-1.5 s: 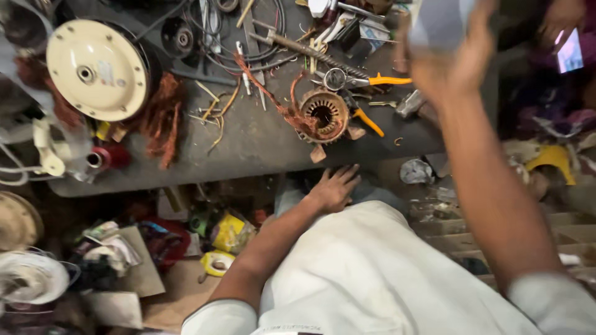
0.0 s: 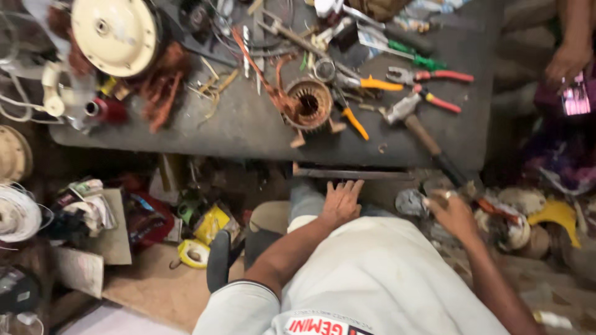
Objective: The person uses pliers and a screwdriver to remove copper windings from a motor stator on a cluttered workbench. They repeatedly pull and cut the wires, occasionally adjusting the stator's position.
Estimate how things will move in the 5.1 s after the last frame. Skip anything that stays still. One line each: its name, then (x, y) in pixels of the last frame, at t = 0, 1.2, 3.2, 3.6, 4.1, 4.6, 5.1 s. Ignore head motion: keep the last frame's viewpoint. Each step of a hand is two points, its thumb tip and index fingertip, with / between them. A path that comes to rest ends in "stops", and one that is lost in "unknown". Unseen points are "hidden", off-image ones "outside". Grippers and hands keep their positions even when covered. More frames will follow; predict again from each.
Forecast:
rusty motor stator with copper windings: (307, 104) (299, 72) (286, 93) (284, 89) (277, 89) (275, 86) (277, 76)
long screwdriver with translucent green handle: (410, 56) (410, 56) (366, 121) (347, 177) (354, 179) (382, 144) (367, 133)
left hand: (357, 207)/(359, 180) (309, 108)/(309, 94) (293, 129)/(290, 117) (302, 112)/(300, 103) (302, 105)/(301, 101) (303, 98)/(302, 96) (299, 91)/(300, 91)
right hand: (425, 201)/(431, 192) (352, 179)/(365, 170) (402, 205)/(410, 198) (392, 219)/(401, 212) (386, 229)/(396, 221) (413, 172)/(417, 164) (392, 151)/(389, 148)

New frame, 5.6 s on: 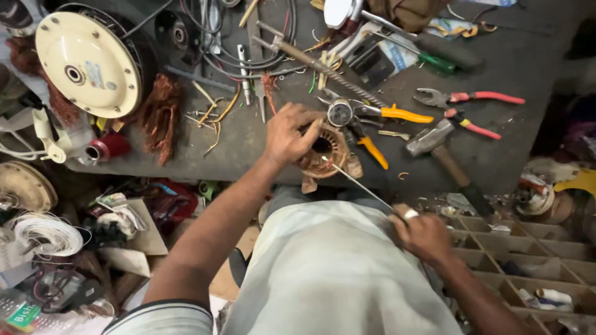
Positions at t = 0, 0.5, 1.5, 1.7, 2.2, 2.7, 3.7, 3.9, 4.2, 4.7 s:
rusty motor stator with copper windings: (322, 152) (341, 138) (337, 134) (336, 137) (326, 132) (321, 136) (331, 152) (328, 150) (335, 133) (352, 136)
red-handled pliers: (461, 106) (461, 106) (502, 151) (429, 164) (379, 158) (368, 168) (341, 188) (343, 184) (360, 169) (384, 175)
long screwdriver with translucent green handle: (377, 198) (473, 110) (445, 77) stops
left hand: (322, 118)/(325, 111) (350, 154)/(329, 107) (338, 152)/(330, 117) (338, 156)/(337, 137) (323, 158)/(328, 148) (352, 102)/(346, 82) (352, 111)/(345, 86) (353, 112)/(341, 89) (367, 93)/(348, 60) (350, 161)/(352, 130)
right hand: (395, 213)/(397, 206) (480, 137)/(484, 128) (507, 172)/(514, 172) (449, 190)/(440, 179) (403, 177)/(397, 174) (368, 191)/(360, 192) (343, 202)/(355, 190) (350, 197)/(355, 186) (363, 190)/(376, 180) (406, 187)/(403, 198)

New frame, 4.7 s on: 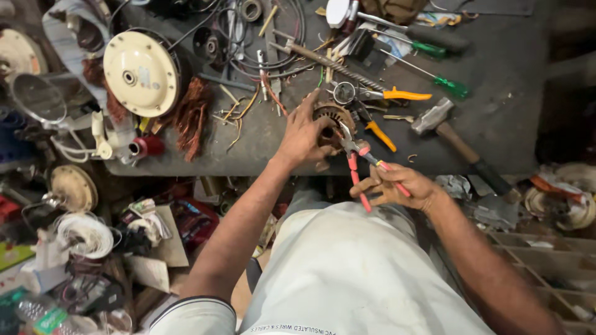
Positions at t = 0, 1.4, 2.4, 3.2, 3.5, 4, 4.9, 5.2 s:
rusty motor stator with copper windings: (332, 127) (320, 149) (337, 130) (338, 130) (340, 132) (333, 137) (334, 148) (332, 144)
red-handled pliers: (363, 161) (337, 182) (371, 164) (372, 160) (371, 162) (366, 159) (354, 174) (349, 176)
left hand: (333, 151)/(332, 121) (344, 115)/(338, 98) (346, 154)/(333, 127) (344, 151)/(335, 134) (340, 153)/(334, 131) (330, 146)/(327, 105) (354, 112)/(349, 95) (351, 113)/(349, 93)
right hand: (382, 170)/(381, 181) (343, 200)/(353, 190) (385, 166)/(383, 176) (374, 167)/(364, 173) (378, 166)/(359, 174) (366, 189)/(382, 167) (361, 196)/(372, 183) (357, 197)/(366, 184)

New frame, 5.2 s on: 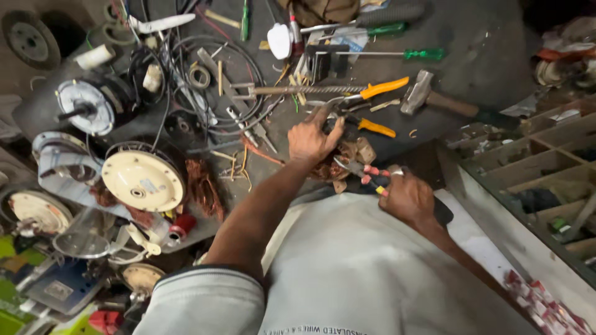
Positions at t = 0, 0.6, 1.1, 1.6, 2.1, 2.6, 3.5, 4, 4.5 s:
rusty motor stator with copper windings: (341, 158) (337, 133) (340, 137) (347, 137) (342, 143) (347, 146) (350, 165) (333, 154) (327, 157)
red-handled pliers: (371, 175) (385, 161) (388, 162) (390, 163) (377, 168) (388, 163) (383, 175) (372, 163) (361, 172)
left hand: (343, 121)/(332, 103) (344, 97)/(325, 84) (351, 155)/(334, 139) (358, 155)/(342, 140) (354, 98)/(339, 88) (342, 98)/(331, 96) (336, 116)/(329, 107) (330, 113)/(323, 107) (326, 116)/(321, 110)
right hand: (388, 191)/(390, 174) (393, 170)/(401, 152) (399, 157)/(400, 162) (393, 174)/(394, 149) (385, 183)/(399, 178) (410, 175)/(415, 152) (365, 166)/(369, 160) (389, 185)/(387, 177) (392, 176)/(373, 189)

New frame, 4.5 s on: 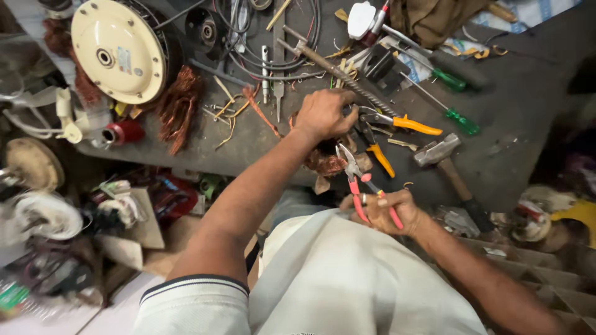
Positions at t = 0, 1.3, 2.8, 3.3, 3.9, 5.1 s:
rusty motor stator with copper windings: (330, 149) (357, 157) (364, 146) (359, 146) (369, 125) (369, 137)
red-handled pliers: (363, 184) (374, 184) (403, 163) (476, 168) (488, 107) (488, 107)
strand of copper winding: hidden hidden hidden hidden (389, 152) (391, 175)
left hand: (356, 110)/(354, 101) (395, 117)/(388, 93) (368, 180)/(367, 164) (368, 183)/(366, 157) (379, 163)/(379, 152) (378, 164)/(387, 154)
right hand: (380, 204)/(353, 204) (365, 202)/(376, 201) (383, 177)/(405, 160) (457, 188)/(458, 182) (399, 157)/(390, 146) (398, 183)/(396, 175)

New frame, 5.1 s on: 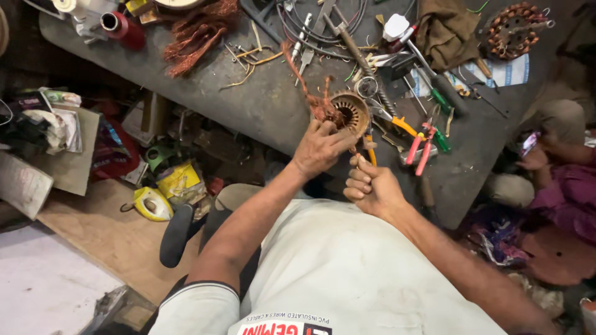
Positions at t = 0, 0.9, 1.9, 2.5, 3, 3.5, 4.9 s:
rusty motor stator with copper windings: (346, 115) (346, 117) (351, 112) (342, 117) (364, 102) (353, 112) (363, 126)
long screwdriver with translucent green handle: (427, 116) (427, 116) (427, 116) (427, 116) (427, 116) (427, 116) (448, 126)
strand of copper winding: (354, 152) (369, 132) (365, 135) (355, 139) (387, 144) (332, 95) hidden
left hand: (343, 144)/(355, 135) (353, 140)/(363, 127) (349, 140)/(359, 133) (346, 138)/(354, 133) (366, 134)/(369, 121) (334, 101)/(330, 96) (358, 145)/(362, 119)
right hand: (356, 163)/(356, 157) (375, 154)/(372, 135) (369, 118)/(370, 95) (356, 144)/(352, 121) (529, 156)/(489, 119) (389, 188)/(393, 179) (451, 149)/(457, 138)

